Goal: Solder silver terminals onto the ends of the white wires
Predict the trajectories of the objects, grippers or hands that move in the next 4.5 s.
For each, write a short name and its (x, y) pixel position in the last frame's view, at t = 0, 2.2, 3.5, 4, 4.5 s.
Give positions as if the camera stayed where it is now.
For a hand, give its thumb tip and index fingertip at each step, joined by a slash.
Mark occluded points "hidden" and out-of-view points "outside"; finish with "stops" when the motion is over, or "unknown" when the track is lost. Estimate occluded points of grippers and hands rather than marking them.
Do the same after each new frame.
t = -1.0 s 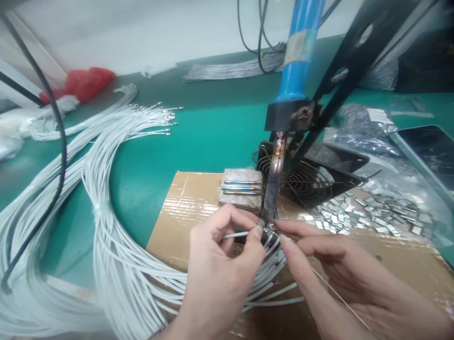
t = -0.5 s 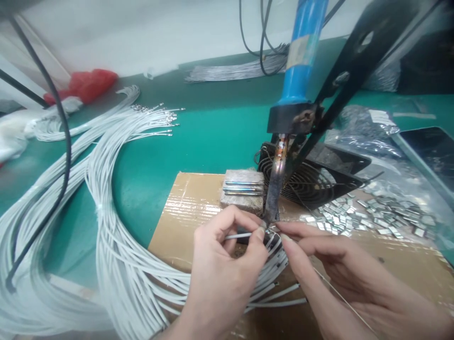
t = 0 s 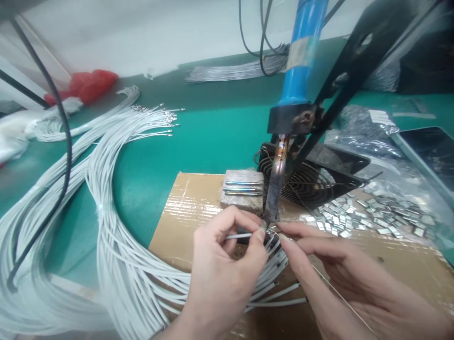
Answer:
thin solder wire: (343, 299) outside (383, 339) outside outside
white wire: (240, 235) (280, 297) hidden hidden hidden
white wire: hidden (265, 315) (238, 289) stops
silver terminal: (273, 230) (307, 272) stops
silver terminal: hidden hidden (297, 279) (283, 287) (283, 277)
left hand: (261, 234)/(262, 242) (247, 328)/(255, 323) (283, 274)/(271, 282) (278, 280)/(275, 289) (277, 275)/(267, 285)
right hand: (283, 247)/(286, 251) (385, 255)/(373, 254) (297, 277)/(293, 278) unknown

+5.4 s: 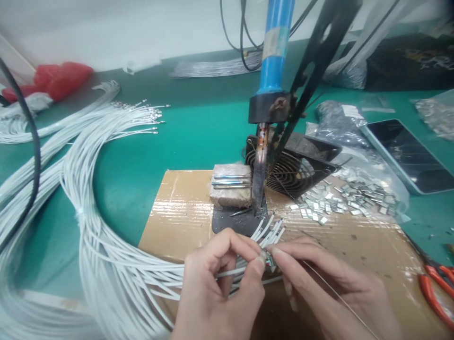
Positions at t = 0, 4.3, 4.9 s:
thin solder wire: (337, 295) hidden (326, 275)
white wire: (232, 273) (226, 230) (226, 230)
silver terminal: (270, 259) (258, 217) (258, 218)
left hand: (265, 259)/(258, 278) (250, 220)/(250, 227) (252, 221)/(250, 227)

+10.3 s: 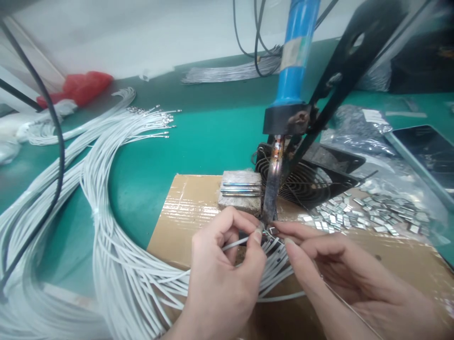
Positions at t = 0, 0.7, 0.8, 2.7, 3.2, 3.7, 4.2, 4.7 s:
thin solder wire: (342, 300) (343, 302) (342, 301) (359, 324) outside (433, 322) outside outside
white wire: (235, 245) (236, 244) (236, 244) outside (268, 302) hidden hidden hidden
white wire: hidden hidden hidden (286, 312) (286, 312) (286, 312) (286, 312) (297, 331)
silver terminal: (270, 232) (271, 233) (271, 233) outside (300, 286) hidden hidden hidden
left hand: (262, 236)/(260, 243) (261, 234)/(262, 246) (261, 235)/(262, 247) outside (216, 303)/(232, 315) (212, 294)/(225, 300) (215, 305)/(228, 298) (279, 317)/(291, 302)
right hand: (287, 243)/(294, 266) (286, 246)/(291, 264) (284, 249)/(291, 262) (352, 301)/(320, 310) outside/(396, 292) (419, 274)/(365, 284) (365, 245)/(357, 243) (350, 249)/(350, 249)

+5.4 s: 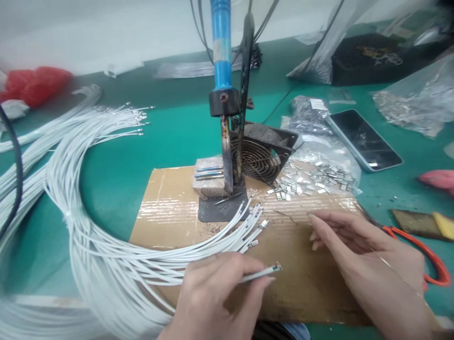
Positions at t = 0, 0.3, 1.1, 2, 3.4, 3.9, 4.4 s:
thin solder wire: (390, 267) (375, 261) (326, 257) (299, 256) hidden hidden hidden
white wire: (254, 276) (236, 272) (223, 257) (215, 251) (205, 223) (203, 213) (203, 215)
silver terminal: (309, 216) (302, 221) (269, 236) (245, 238) (235, 205) (232, 198) (233, 199)
left hand: (256, 274)/(266, 283) (259, 260)/(251, 284) (249, 241)/(241, 255) (247, 240)/(239, 251) (224, 209)/(226, 215) (227, 199)/(225, 205) (224, 200)/(225, 206)
right hand: (311, 223)/(313, 219) (305, 221)/(307, 224) (268, 230)/(269, 237) (247, 231)/(248, 242) unknown

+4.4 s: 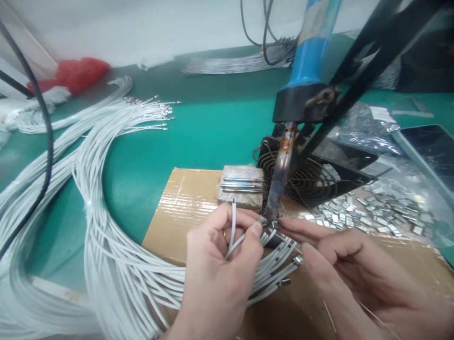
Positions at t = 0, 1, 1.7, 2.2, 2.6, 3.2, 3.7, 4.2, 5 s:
left hand: (259, 223)/(263, 235) (258, 227)/(261, 236) (257, 230)/(262, 238) (257, 225)/(262, 234) (255, 226)/(261, 235) (257, 229)/(263, 238) (258, 226)/(263, 237) (258, 229)/(262, 239) (263, 231)/(264, 239)

